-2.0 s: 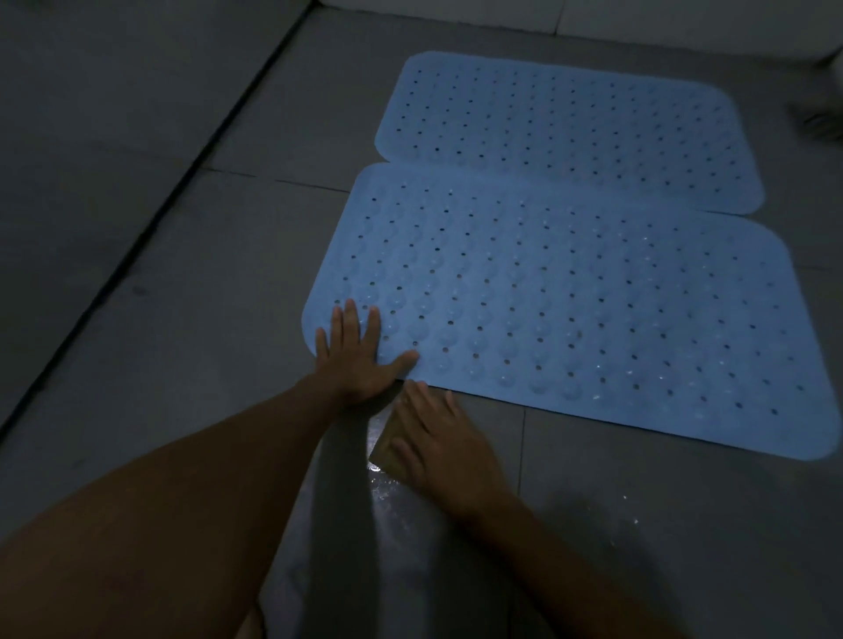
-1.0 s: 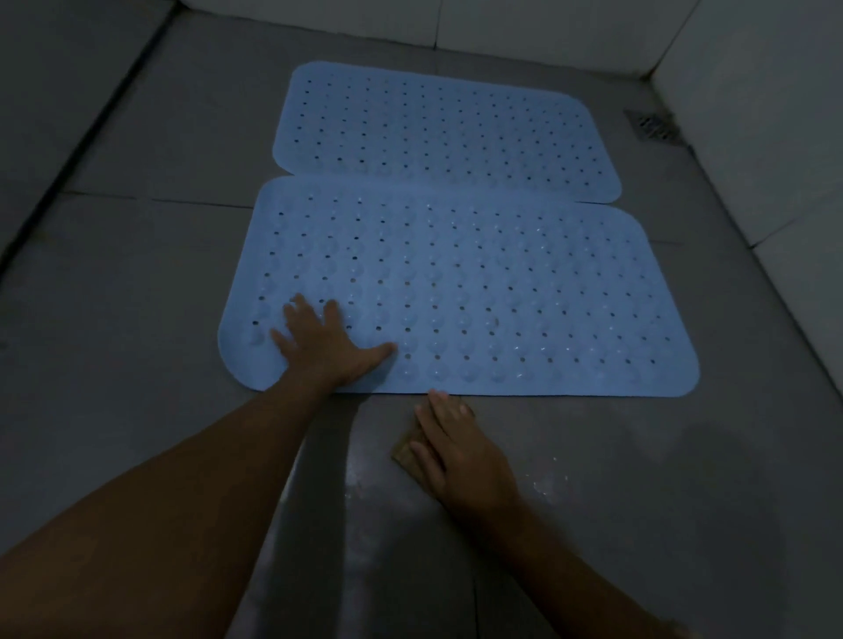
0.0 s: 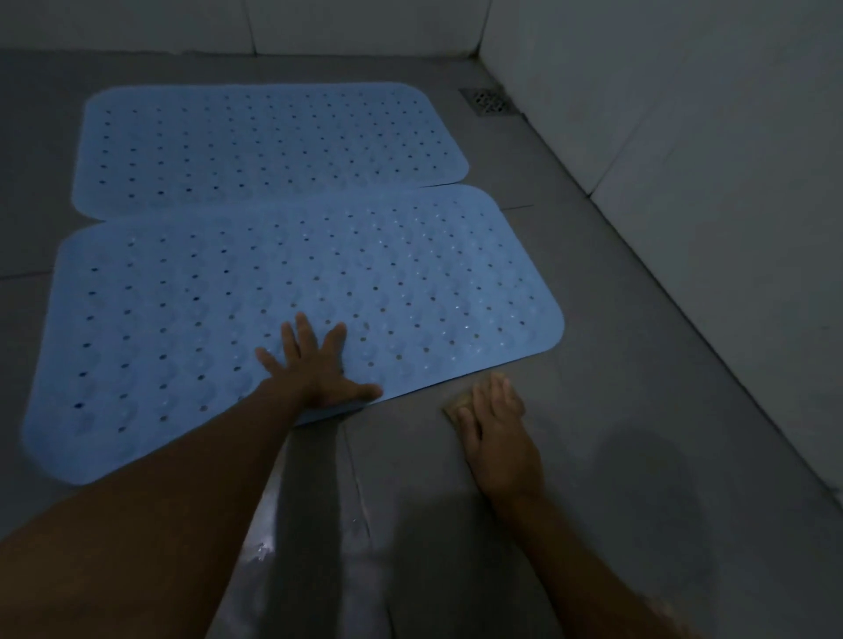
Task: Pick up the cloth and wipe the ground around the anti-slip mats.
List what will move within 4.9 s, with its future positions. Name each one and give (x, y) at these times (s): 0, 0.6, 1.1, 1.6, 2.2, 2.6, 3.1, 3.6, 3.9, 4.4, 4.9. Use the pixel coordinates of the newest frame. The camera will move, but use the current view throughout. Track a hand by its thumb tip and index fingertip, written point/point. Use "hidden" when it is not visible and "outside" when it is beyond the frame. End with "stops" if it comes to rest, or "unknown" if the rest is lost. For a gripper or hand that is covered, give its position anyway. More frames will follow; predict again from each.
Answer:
small brown cloth: (462, 411) (565, 358) (567, 333) (570, 300) (541, 268) (514, 223) (515, 222) (505, 167) (490, 185) (486, 182) (470, 161)
left hand: (382, 393)/(336, 326) (443, 375)/(409, 314) (527, 321)/(491, 269) (536, 304)/(495, 267) (492, 261)/(480, 212) (476, 265)/(478, 212) (468, 165)/(460, 160) (453, 182)/(433, 152) stops
right hand: (463, 408)/(481, 379) (571, 354)/(583, 339) (578, 325)/(580, 312) (570, 290)/(593, 276) (537, 263)/(552, 262) (511, 218)/(530, 214) (516, 222)/(544, 214) (515, 160)/(520, 166) (494, 193)/(503, 192) (490, 181)/(489, 188) (472, 164)/(469, 169)

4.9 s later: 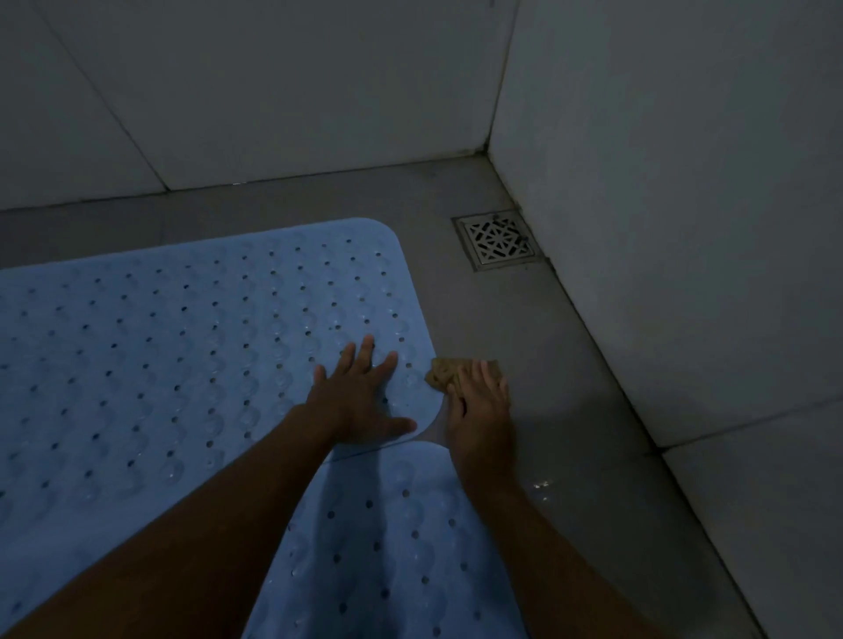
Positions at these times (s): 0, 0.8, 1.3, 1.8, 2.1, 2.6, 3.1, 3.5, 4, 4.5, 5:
small brown cloth: (452, 372) (424, 284) (408, 240) (388, 204) (379, 196) (336, 200) (175, 228) (114, 240) (257, 211) (95, 241) (230, 233)
left hand: (416, 422)/(394, 346) (387, 319)/(367, 303) (361, 291)/(343, 239) (361, 286)/(341, 236) (326, 252)/(312, 220) (199, 275)/(130, 258) (200, 275)/(127, 257) stops
right hand: (451, 388)/(452, 377) (434, 288)/(438, 270) (411, 248)/(415, 239) (385, 208)/(397, 202) (378, 199)/(391, 190) (336, 206)/(341, 196) (171, 233)/(170, 228) (121, 243)/(118, 236) (259, 217)/(261, 205) (103, 245)/(93, 245) (235, 236)/(232, 233)

